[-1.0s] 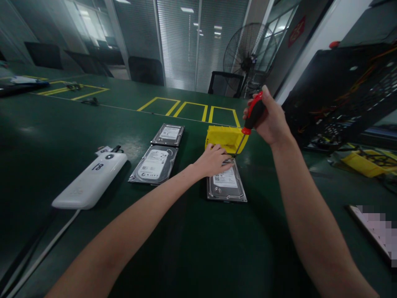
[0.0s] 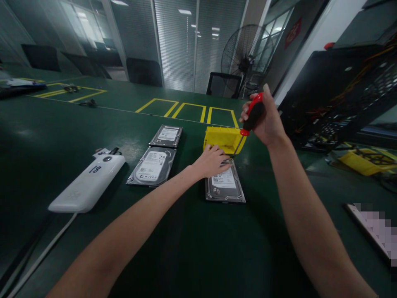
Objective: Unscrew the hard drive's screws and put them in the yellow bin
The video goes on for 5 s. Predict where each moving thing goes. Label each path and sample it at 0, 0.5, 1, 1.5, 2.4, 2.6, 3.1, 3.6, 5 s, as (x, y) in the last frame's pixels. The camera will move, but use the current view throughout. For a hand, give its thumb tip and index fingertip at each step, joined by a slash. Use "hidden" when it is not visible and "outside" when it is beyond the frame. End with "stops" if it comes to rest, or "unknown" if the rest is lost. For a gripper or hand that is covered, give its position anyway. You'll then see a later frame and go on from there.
right hand: (266, 87)/(251, 100) (272, 85)/(252, 98) (276, 83)/(251, 100) (252, 97)/(253, 97) (249, 98)/(249, 100) (248, 99)/(253, 101) (255, 92)/(249, 99) (255, 93)/(252, 96) (264, 90)/(257, 99)

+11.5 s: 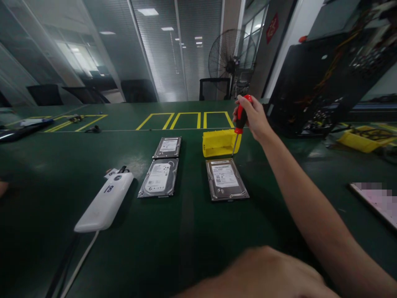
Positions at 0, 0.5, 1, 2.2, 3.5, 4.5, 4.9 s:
left hand: (316, 287)/outside (226, 163)/(219, 155) (239, 163)/(231, 159) stops
right hand: (238, 96)/(237, 103) (237, 100)/(240, 99) (235, 101)/(238, 100) (244, 94)/(236, 102) (243, 95)/(235, 98) (246, 91)/(235, 104) (246, 91)/(231, 103)

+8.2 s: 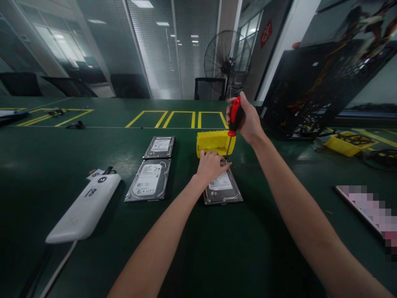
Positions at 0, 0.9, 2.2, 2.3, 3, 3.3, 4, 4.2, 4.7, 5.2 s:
right hand: (243, 94)/(230, 102) (238, 98)/(227, 104) (224, 109)/(227, 104) (226, 108)/(227, 102) (234, 98)/(230, 103) (237, 96)/(237, 106) (240, 93)/(236, 104) (228, 109)/(231, 101) (223, 111)/(228, 102) (226, 109)/(228, 99)

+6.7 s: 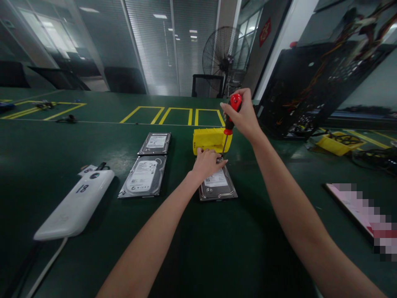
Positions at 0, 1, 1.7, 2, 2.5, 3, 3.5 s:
red and black screwdriver: (231, 121) (229, 121) (233, 118) (230, 116) (221, 124) (219, 125) (242, 107)
left hand: (228, 160)/(221, 159) (228, 160)/(221, 159) (228, 160)/(221, 159) (228, 160)/(221, 160) (224, 158)/(220, 159) (223, 157)/(220, 160) (218, 158)/(217, 157)
right hand: (221, 106)/(229, 95) (225, 105)/(225, 99) (228, 101)/(233, 93) (224, 109)/(231, 98) (215, 122)/(220, 114) (215, 123)/(218, 114) (249, 86)/(254, 81)

